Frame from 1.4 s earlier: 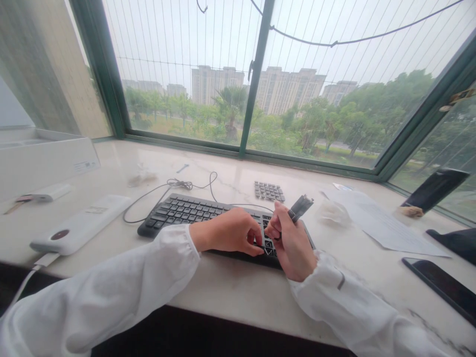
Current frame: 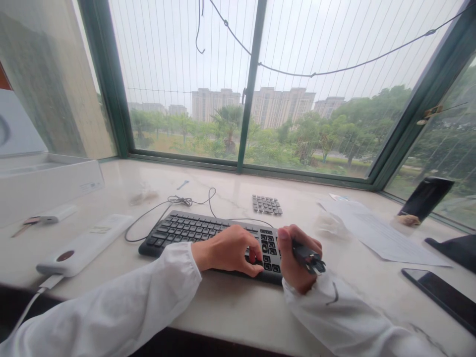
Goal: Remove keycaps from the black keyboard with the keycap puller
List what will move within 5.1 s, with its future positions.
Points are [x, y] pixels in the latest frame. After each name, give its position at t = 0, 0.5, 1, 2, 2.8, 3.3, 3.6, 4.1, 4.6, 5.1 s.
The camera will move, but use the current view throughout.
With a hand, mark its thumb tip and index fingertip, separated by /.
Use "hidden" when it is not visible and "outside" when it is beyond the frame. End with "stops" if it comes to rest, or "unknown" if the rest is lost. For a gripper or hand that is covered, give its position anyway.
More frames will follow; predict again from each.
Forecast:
dark grey keycap puller: [306, 257] [290, 226] [279, 238] [274, 220] [283, 213] [281, 214] [279, 214] [279, 214] [281, 211] [286, 208]
small black keycap: hidden hidden hidden [254, 228] [243, 208] [251, 206] [250, 207] [250, 207] [259, 209] hidden
left hand: [259, 270]/[260, 263] [258, 269]/[258, 263] [256, 268]/[253, 263] [251, 232]/[254, 227] [245, 212]/[241, 209] [252, 211]/[247, 207] [250, 212]/[247, 208] [251, 211]/[247, 205] [255, 222]/[251, 221] [255, 228]/[252, 230]
right hand: [275, 232]/[282, 254] [271, 219]/[271, 240] [259, 229]/[262, 251] [257, 225]/[260, 237] [289, 220]/[290, 219] [287, 222]/[287, 220] [286, 222]/[286, 220] [286, 222]/[286, 220] [285, 216]/[286, 218] [280, 206]/[280, 217]

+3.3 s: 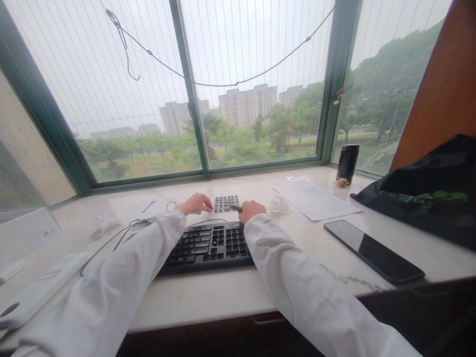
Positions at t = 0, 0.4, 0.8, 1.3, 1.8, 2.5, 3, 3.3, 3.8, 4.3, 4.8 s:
dark grey keycap puller: [237, 208] [236, 209] [236, 209] [235, 206] [232, 203] [224, 197] [224, 198] [221, 199] [217, 200] [229, 198] [225, 198]
left hand: [213, 213]/[211, 210] [213, 214]/[211, 211] [212, 213]/[210, 209] [208, 222]/[207, 222] [209, 228]/[208, 230] stops
right hand: [242, 214]/[244, 212] [241, 214]/[243, 212] [241, 214]/[243, 212] [239, 210]/[241, 211] [226, 203]/[230, 212] [214, 193]/[217, 205] [213, 194]/[215, 206] [210, 195]/[213, 208] [206, 196]/[210, 210] [220, 193]/[221, 205] [214, 193]/[216, 206]

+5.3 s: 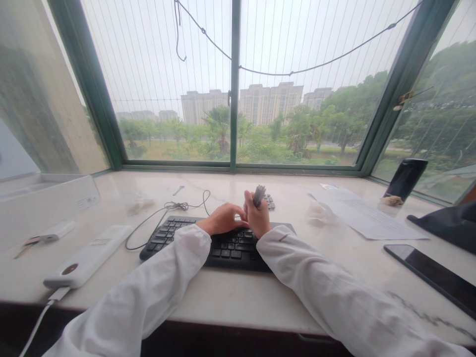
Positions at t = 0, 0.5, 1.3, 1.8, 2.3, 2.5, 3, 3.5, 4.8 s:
dark grey keycap puller: [258, 196] [273, 196] [272, 197] [270, 196] [261, 194] [254, 196] [260, 196] [266, 195] [251, 201]
right hand: [246, 193]/[247, 208] [263, 189]/[262, 201] [260, 192]/[261, 203] [259, 192]/[260, 204] [249, 191]/[250, 205] [246, 193]/[246, 209] [250, 193]/[250, 208] [256, 190]/[257, 204] [240, 198]/[245, 213]

